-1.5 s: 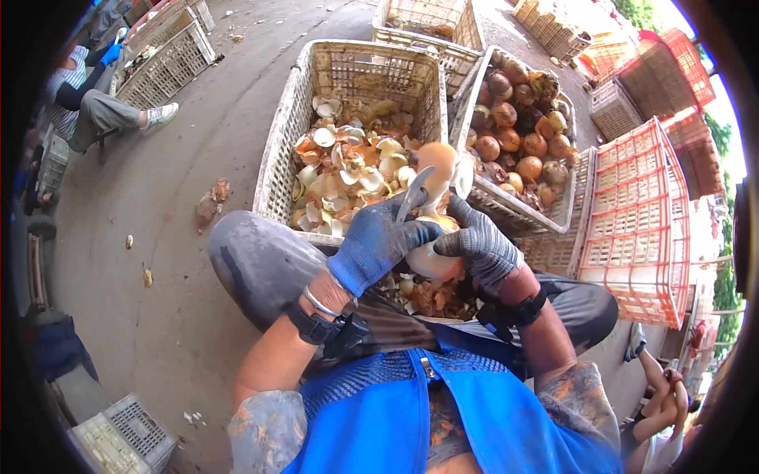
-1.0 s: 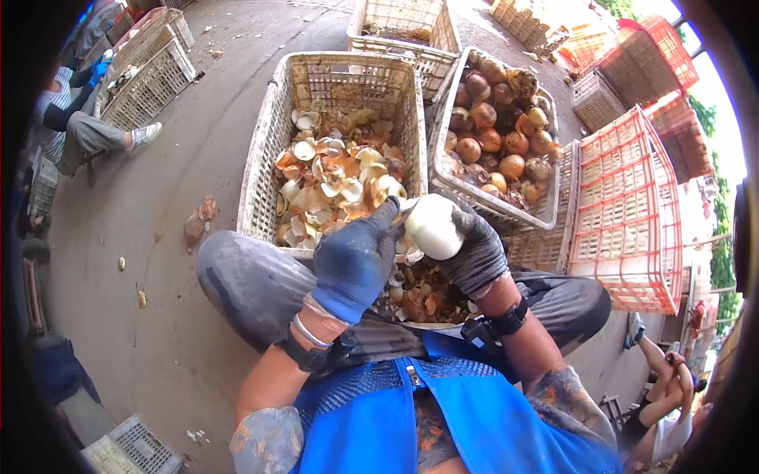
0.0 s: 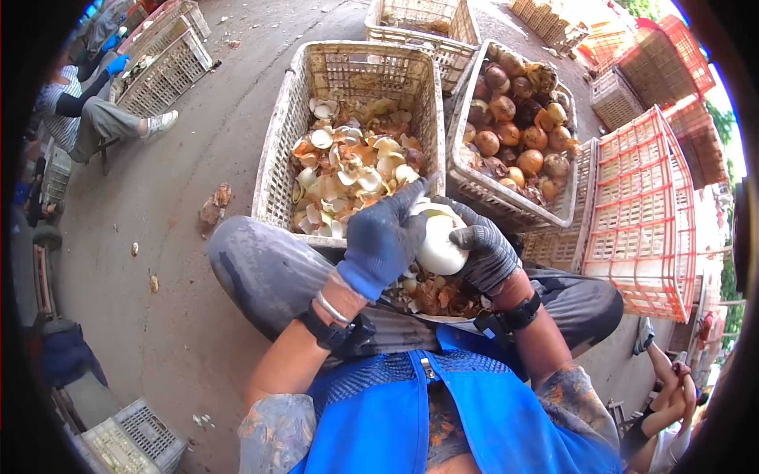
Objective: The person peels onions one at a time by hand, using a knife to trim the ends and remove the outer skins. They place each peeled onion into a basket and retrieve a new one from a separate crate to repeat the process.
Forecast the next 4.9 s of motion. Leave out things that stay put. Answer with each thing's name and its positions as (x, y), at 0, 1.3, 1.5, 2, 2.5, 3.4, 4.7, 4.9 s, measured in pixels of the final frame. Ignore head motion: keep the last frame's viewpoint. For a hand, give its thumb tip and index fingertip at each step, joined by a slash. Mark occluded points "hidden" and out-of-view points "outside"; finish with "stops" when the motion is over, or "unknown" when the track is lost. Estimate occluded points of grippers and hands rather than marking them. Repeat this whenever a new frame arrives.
curved paring knife: hidden (448, 207) (450, 232) (434, 232) (431, 243) (425, 266) (399, 241) (412, 234)
white peeled onion: (439, 239) (487, 210) (487, 217) (467, 214) (464, 243) (463, 266) (475, 213) (489, 205)
left hand: (421, 215)/(422, 188) (444, 232)/(447, 191) (439, 241)/(447, 207) (431, 240)/(439, 207) (425, 244)/(437, 217) (407, 247)/(422, 221) (383, 262)/(393, 254) (396, 204)/(408, 193)
right hand: (457, 228)/(431, 199) (472, 244)/(512, 168) (466, 258)/(505, 172) (456, 237)/(489, 172) (475, 262)/(453, 206) (483, 231)/(436, 234) (490, 190)/(459, 188) (513, 171)/(475, 178)

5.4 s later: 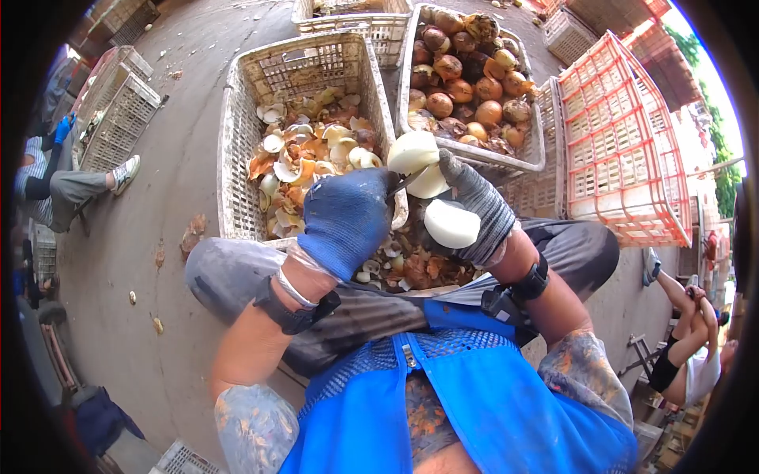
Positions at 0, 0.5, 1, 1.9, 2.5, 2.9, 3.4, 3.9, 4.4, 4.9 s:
curved paring knife: (401, 185) (384, 217) (311, 208) (368, 188) (393, 182) (411, 206) (412, 214) (395, 222) stops
white peeled onion: (432, 187) (429, 194) (661, 126) hidden hidden hidden hidden hidden hidden hidden
small dirty brown onion: (516, 111) (516, 111) (516, 111) (473, 139) (433, 166) (426, 180) (422, 195) (421, 209) (457, 181) (442, 205)
left hand: (385, 189)/(388, 184) (377, 260)/(392, 258) (303, 233)/(304, 214) (367, 217)/(371, 179) (414, 196)/(392, 146) (391, 228)/(381, 165) (382, 226)/(376, 174) (374, 220)/(372, 176) (365, 201)/(363, 163) (395, 220)/(415, 185)
right hand: (451, 159)/(413, 167) (442, 157)/(400, 162) (679, 123)/(652, 107) (507, 117)/(504, 104) (422, 184)/(415, 138) (412, 202)/(409, 165) (436, 191)/(414, 163) (442, 191)/(418, 181) (445, 202)/(461, 138) (425, 226)/(432, 189)

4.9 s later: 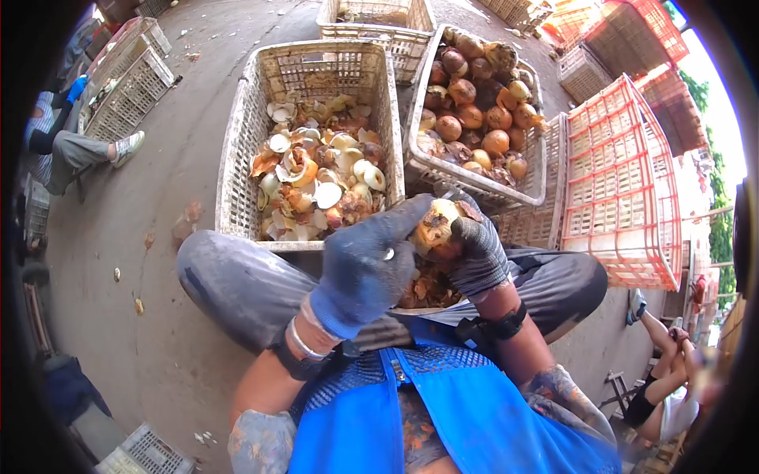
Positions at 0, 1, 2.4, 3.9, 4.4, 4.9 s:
curved paring knife: (397, 246) hidden hidden (355, 198) (257, 180) (354, 192)
small dirty brown onion: (439, 229) (414, 218) (420, 233) (380, 227) (306, 197) hidden
left hand: (393, 240)/(417, 208) (383, 242)/(383, 206) (376, 220)/(373, 212) (382, 232)/(372, 207) (311, 204)/(288, 166) (379, 226)/(366, 180)
right hand: (421, 248)/(431, 213) (442, 204)/(414, 186) (437, 217)/(415, 208) (386, 225)/(383, 192) (350, 190)/(360, 120) (606, 143)/(586, 136)

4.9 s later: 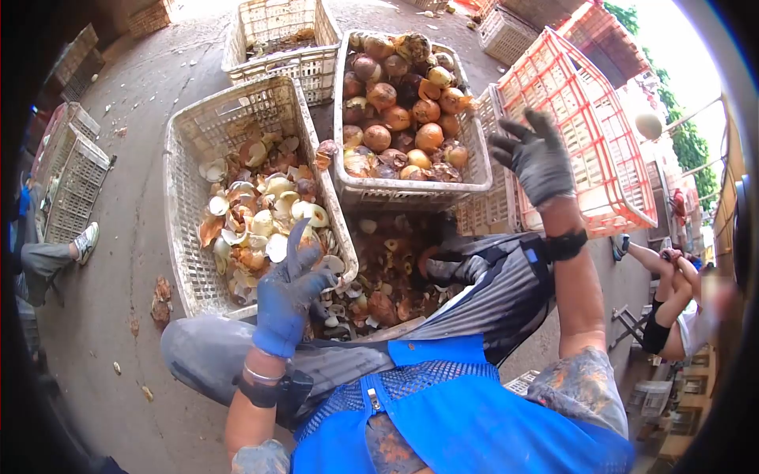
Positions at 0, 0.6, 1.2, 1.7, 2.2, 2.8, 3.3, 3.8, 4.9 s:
curved paring knife: (294, 249) (319, 287) (281, 245) (345, 266) (360, 255) (273, 259) (360, 305) (350, 279) (367, 294)
large golden onion: (429, 137) (408, 133) (381, 129) (367, 244) (376, 241) (339, 260) (375, 271) (371, 266) (376, 286)
left hand: (326, 277)/(303, 230) (341, 310)/(336, 281) (307, 256)/(298, 232) (328, 281)/(330, 240) (354, 282)/(349, 250) (322, 298)/(315, 243) (340, 314)/(341, 273) (331, 290)/(331, 252) (347, 311)/(345, 269)
right hand: (542, 116)/(520, 112) (410, 130)/(434, 130) (382, 127)/(378, 117) (406, 215)/(358, 221) (388, 244)/(369, 213) (395, 279)/(384, 207) (410, 245)/(374, 219) (390, 247)/(375, 222) (398, 250)/(363, 240)

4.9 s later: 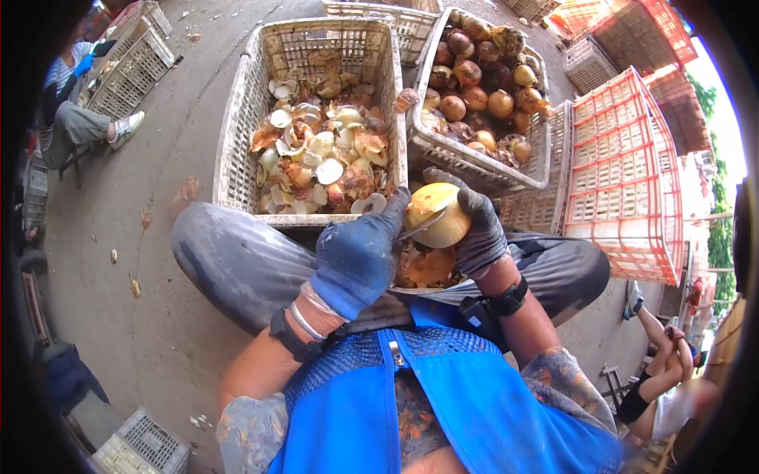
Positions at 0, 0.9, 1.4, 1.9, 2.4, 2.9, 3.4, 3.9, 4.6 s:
curved paring knife: (419, 228) (407, 206) (395, 206) (388, 209) (331, 136) (408, 217) (395, 209) (401, 205) (408, 216)
large golden onion: (438, 214) (434, 209) (417, 213) (412, 220) (436, 213) (447, 189) (424, 202) (444, 195) (446, 185)
left hand: (391, 240)/(407, 194) (385, 200)/(404, 167) (388, 225)/(395, 194) (372, 209)/(382, 172) (331, 164)/(327, 146) (376, 218)/(394, 192) (367, 193)/(384, 166) (372, 209)/(384, 176) (371, 204)/(369, 153)
right hand: (466, 190)/(430, 177) (462, 175)/(422, 180) (438, 189)/(407, 179) (434, 183)/(393, 187) (474, 200)/(427, 165) (464, 197)/(458, 136) (447, 193)/(425, 162) (462, 198)/(455, 145) (476, 183)/(457, 137)

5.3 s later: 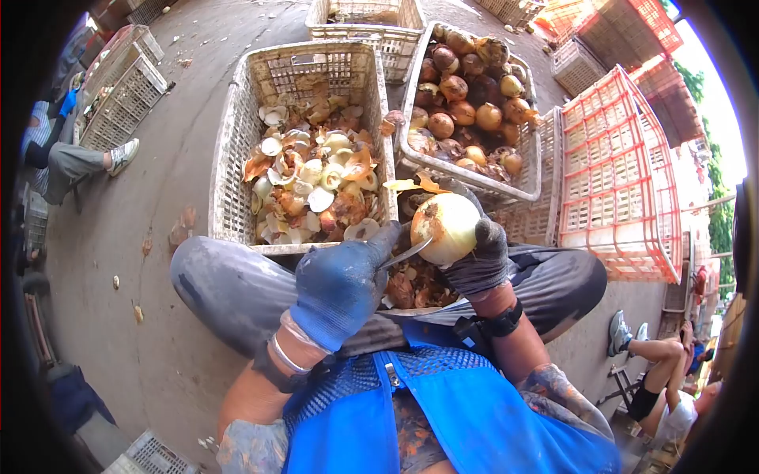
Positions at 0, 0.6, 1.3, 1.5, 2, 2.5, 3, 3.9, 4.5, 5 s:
curved paring knife: (403, 256) (395, 245) (356, 212) (378, 216) (320, 192) (420, 224) (407, 217) (390, 181) (404, 247) (382, 218)
large golden onion: (445, 229) (438, 239) (415, 251) (418, 260) (428, 216) (459, 212) (440, 217) (430, 246) (434, 231) (427, 241)
left hand: (379, 260)/(394, 228) (378, 240)/(391, 212) (379, 249)/(372, 197) (393, 249)/(387, 220) (358, 216)/(360, 215) (391, 220)/(404, 181) (374, 225)/(389, 186) (386, 207)/(386, 200) (381, 239)/(402, 205) (386, 251)/(385, 218)
right hand: (485, 224)/(449, 190) (463, 198)/(421, 208) (434, 237)/(404, 208) (434, 238)/(397, 211) (450, 217)/(438, 186) (425, 234)/(434, 204) (437, 226)/(431, 206) (457, 221)/(423, 215) (451, 205)/(427, 202) (437, 220)/(422, 214)

